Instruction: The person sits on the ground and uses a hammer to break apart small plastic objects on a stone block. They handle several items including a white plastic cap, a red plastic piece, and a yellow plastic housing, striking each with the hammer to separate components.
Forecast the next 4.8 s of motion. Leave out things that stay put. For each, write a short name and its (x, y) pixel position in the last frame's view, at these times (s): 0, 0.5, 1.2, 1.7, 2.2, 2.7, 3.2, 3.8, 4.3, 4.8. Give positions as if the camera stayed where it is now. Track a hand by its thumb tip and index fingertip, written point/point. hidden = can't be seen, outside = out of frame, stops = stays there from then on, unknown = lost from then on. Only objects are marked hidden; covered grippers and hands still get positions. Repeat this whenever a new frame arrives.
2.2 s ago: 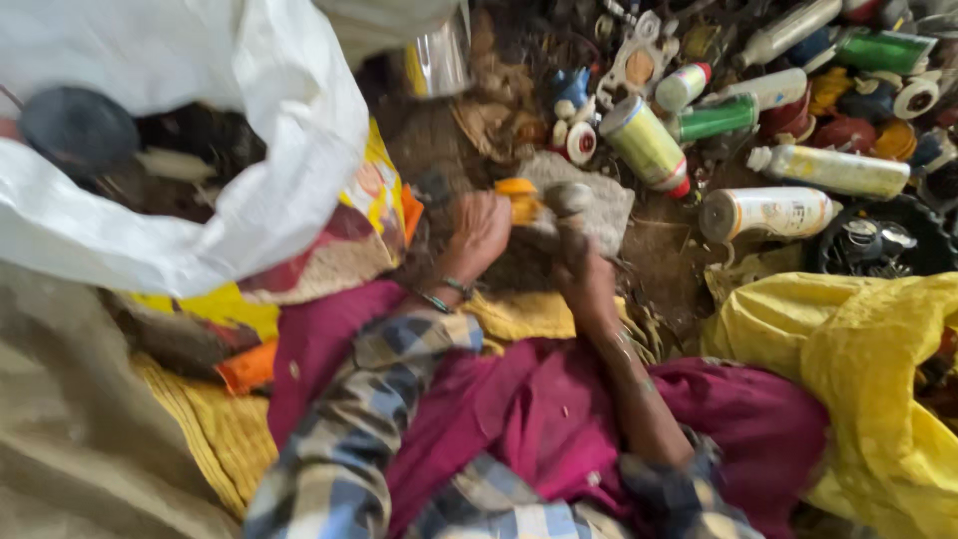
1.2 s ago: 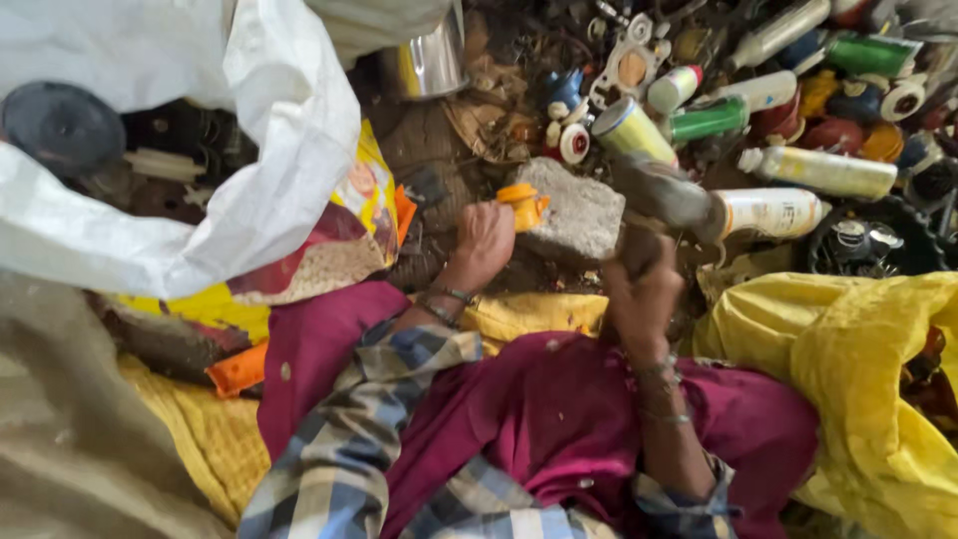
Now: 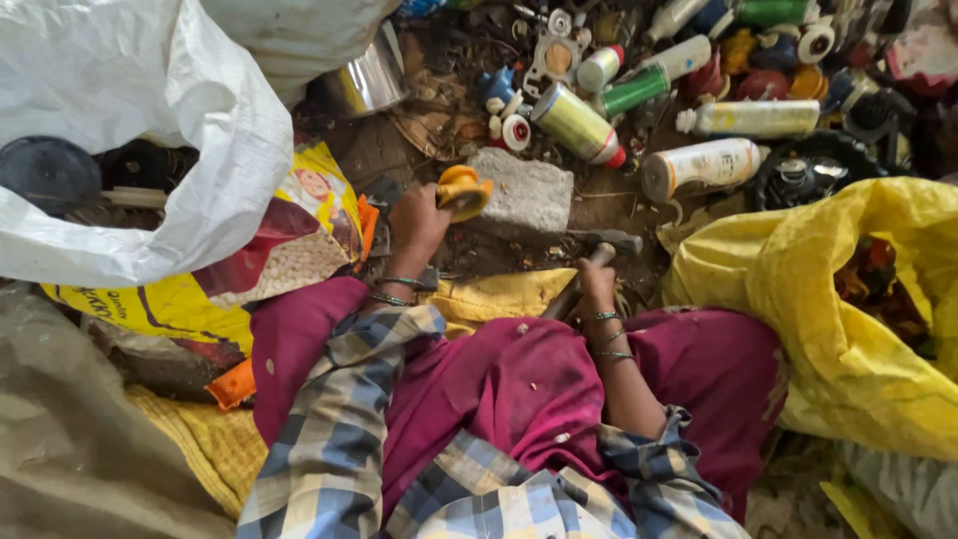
yellow plastic housing: (463, 193) (530, 191) (542, 185) (538, 191) (541, 193) (536, 184) (545, 210) (505, 189) stops
hammer with wooden handle: (599, 259) (595, 286) (595, 286) (595, 286) (595, 286) (595, 286) (595, 286) (595, 286) (604, 284) (603, 280)
left hand: (460, 204)/(442, 199) (504, 175)/(512, 195) (535, 190)/(518, 175) (551, 222)/(525, 140) (549, 221)/(530, 151) (549, 208)/(520, 143) (532, 198)/(530, 189) (506, 197)/(491, 189) (507, 207)/(491, 203) (503, 210)/(489, 210)
right hand: (580, 258)/(585, 264) (581, 204)/(572, 175) (576, 199)/(556, 193) (573, 198)/(553, 196) (562, 193)/(551, 188) (577, 189)/(565, 184) (578, 195)/(568, 196) (595, 268)/(596, 264) (582, 285)/(584, 292) (604, 262)/(601, 266)

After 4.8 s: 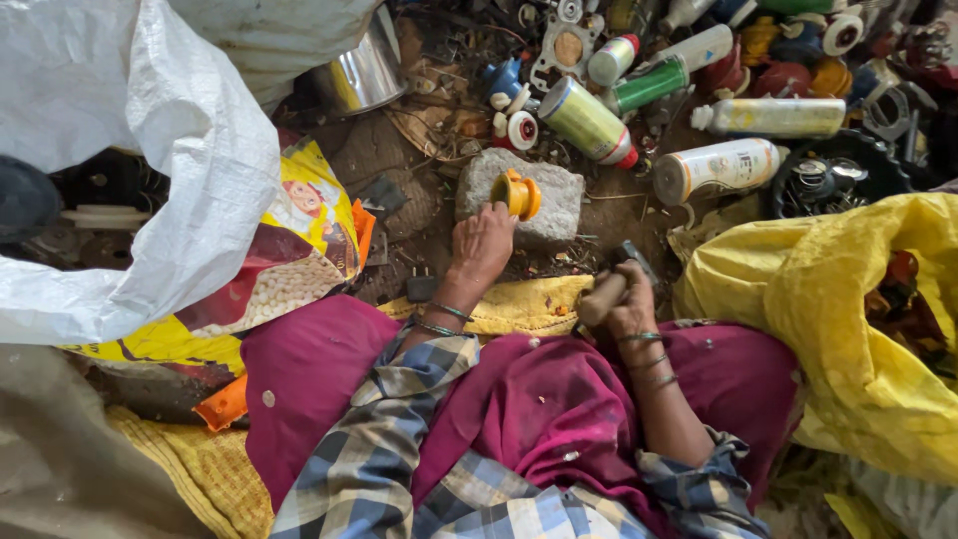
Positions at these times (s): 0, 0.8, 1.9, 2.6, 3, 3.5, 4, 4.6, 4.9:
yellow plastic housing: (516, 195) (513, 194) (505, 185) (491, 192) (502, 201) (498, 189) (500, 195) (491, 191) (492, 194)
hammer with wooden handle: (617, 284) (673, 198) (663, 195) (582, 234) (573, 237) (571, 232) (611, 216) (659, 216) (572, 223)
left hand: (515, 218)/(500, 218) (515, 219)/(501, 220) (506, 210)/(496, 217) (501, 224)/(492, 225) (507, 199)/(493, 206) (514, 217)/(500, 217) (510, 218)/(500, 219) (501, 214)/(496, 214) (501, 210)/(498, 210)
right hand: (618, 266)/(615, 269) (620, 239)/(651, 212) (617, 226)/(650, 202) (570, 269)/(580, 251) (563, 269)/(572, 251) (560, 267)/(572, 245) (570, 247)/(589, 220) (600, 230)/(630, 206) (555, 246)/(570, 222)

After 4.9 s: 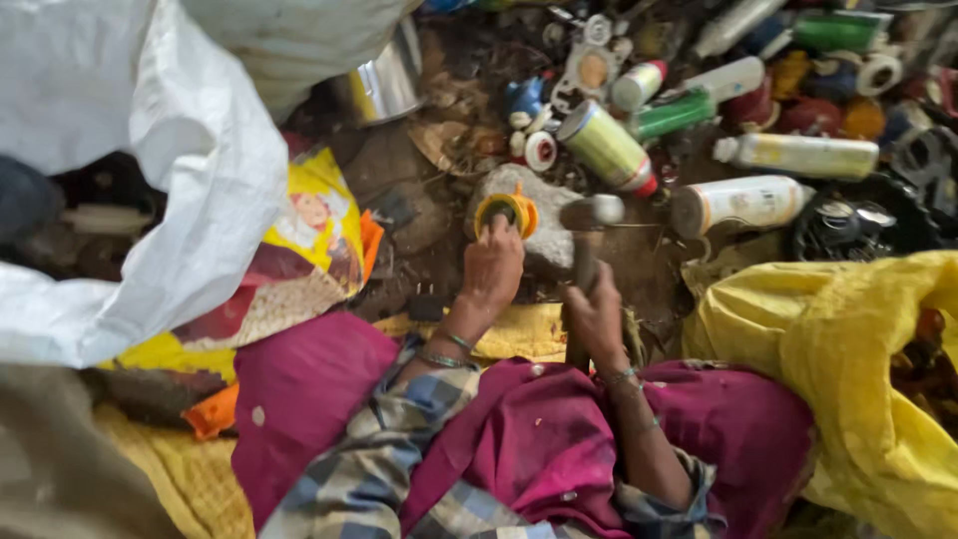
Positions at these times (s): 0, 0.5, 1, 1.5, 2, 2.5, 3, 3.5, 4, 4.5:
yellow plastic housing: (507, 217) (511, 214) (537, 216) (542, 221) (550, 229) (572, 241) stops
hammer with wooden handle: (587, 250) (635, 273) (606, 278) (622, 290) stops
left hand: (515, 232)/(512, 232) (520, 236)/(508, 218) (534, 232)/(528, 223) (541, 247)/(532, 221) (543, 262)/(532, 221) (544, 278)/(534, 227) (557, 359)/(562, 334) (558, 448)/(578, 436) (535, 429)/(554, 414) (608, 446)/(626, 399)
right hand: (569, 273)/(585, 250) (616, 275)/(623, 278) (605, 287)/(631, 268) (600, 282)/(617, 268) (590, 290)/(606, 277) (593, 314)/(609, 293) (559, 432)/(558, 405) outside outside (734, 501)/(744, 493)

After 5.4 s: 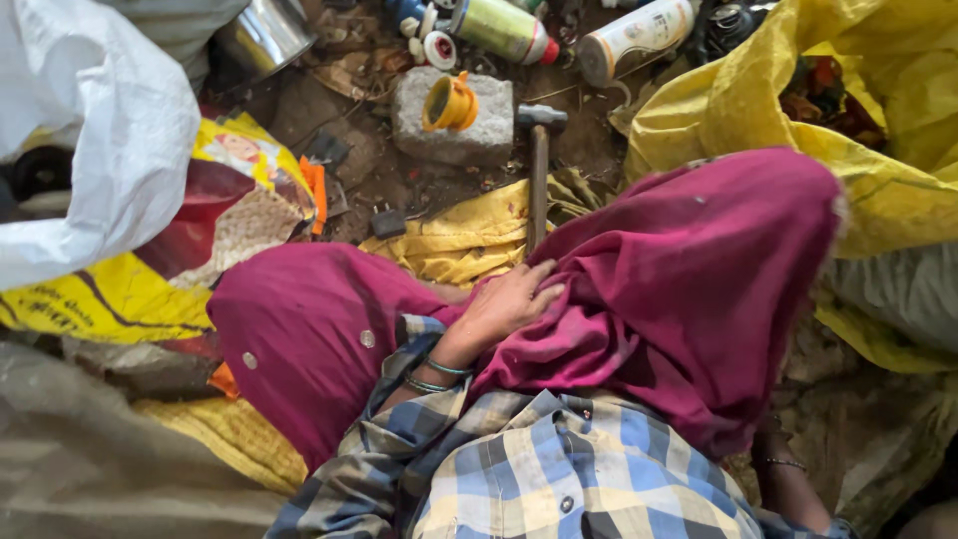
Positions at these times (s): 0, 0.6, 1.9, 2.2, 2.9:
left hand: (561, 292)/(553, 258) (555, 338)/(562, 316) (541, 313)/(549, 298) (528, 281)/(535, 275) (569, 355)/(539, 349)
right hand: (703, 312)/(704, 315) (883, 358)/(842, 342) (882, 91)/(888, 58) (715, 149)/(708, 120) (889, 302)/(850, 293)

